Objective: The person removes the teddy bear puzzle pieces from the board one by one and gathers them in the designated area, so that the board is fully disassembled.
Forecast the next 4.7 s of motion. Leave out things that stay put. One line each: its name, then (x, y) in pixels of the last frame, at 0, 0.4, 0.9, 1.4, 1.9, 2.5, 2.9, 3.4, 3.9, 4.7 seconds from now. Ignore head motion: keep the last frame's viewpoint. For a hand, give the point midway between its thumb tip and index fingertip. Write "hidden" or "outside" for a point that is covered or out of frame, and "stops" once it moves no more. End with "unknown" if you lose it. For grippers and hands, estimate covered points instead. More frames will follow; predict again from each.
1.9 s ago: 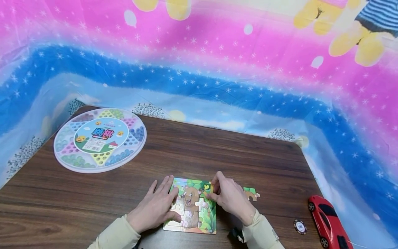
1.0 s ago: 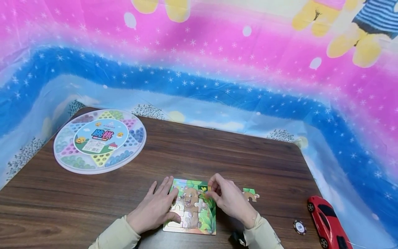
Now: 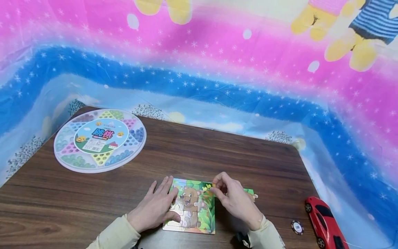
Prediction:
green corner puzzle piece with yellow butterfly: (207, 190) (213, 186) (224, 181) (254, 179) (266, 192) (265, 196) stops
right hand: (207, 184) (214, 181) (224, 176) (251, 171) (260, 181) (258, 186) (257, 186) (256, 190) (256, 190) (255, 185)

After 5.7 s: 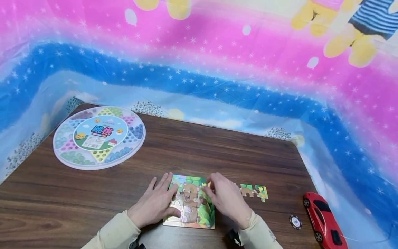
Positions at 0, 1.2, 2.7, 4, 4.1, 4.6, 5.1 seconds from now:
left hand: (174, 203) (176, 192) unknown
right hand: (200, 183) (177, 198) (177, 197) stops

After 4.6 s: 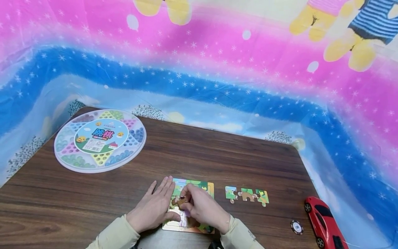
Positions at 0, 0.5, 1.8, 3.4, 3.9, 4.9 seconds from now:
edge puzzle piece with bear paw and pale foliage: (180, 201) (178, 204) (232, 208) (231, 208) (231, 208) hidden
right hand: (178, 198) (179, 199) (229, 201) (227, 202) (227, 202) (207, 194)

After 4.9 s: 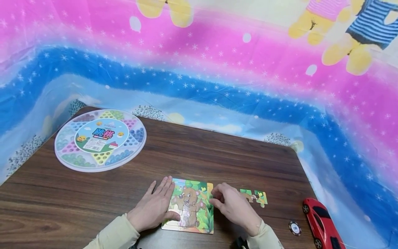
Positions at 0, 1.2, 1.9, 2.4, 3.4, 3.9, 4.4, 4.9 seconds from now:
right hand: (206, 194) (183, 195) (187, 197) stops

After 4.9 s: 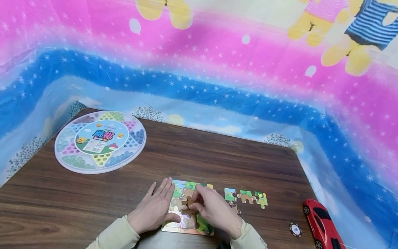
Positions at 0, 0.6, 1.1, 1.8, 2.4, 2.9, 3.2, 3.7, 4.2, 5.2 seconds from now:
brown puzzle piece with bear face and chest: (187, 203) (204, 200) (237, 199) (253, 210) (248, 213) (247, 214) stops
right hand: (188, 200) (203, 195) (234, 191) (249, 200) (243, 204) (242, 205) (241, 206) (241, 206) (241, 206) (235, 200)

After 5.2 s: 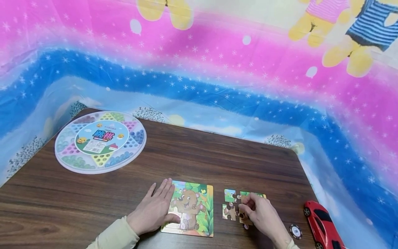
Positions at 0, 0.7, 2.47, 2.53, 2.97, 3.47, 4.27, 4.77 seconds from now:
right hand: (235, 201) (212, 199) (202, 204) (202, 204) (202, 204) (202, 205) stops

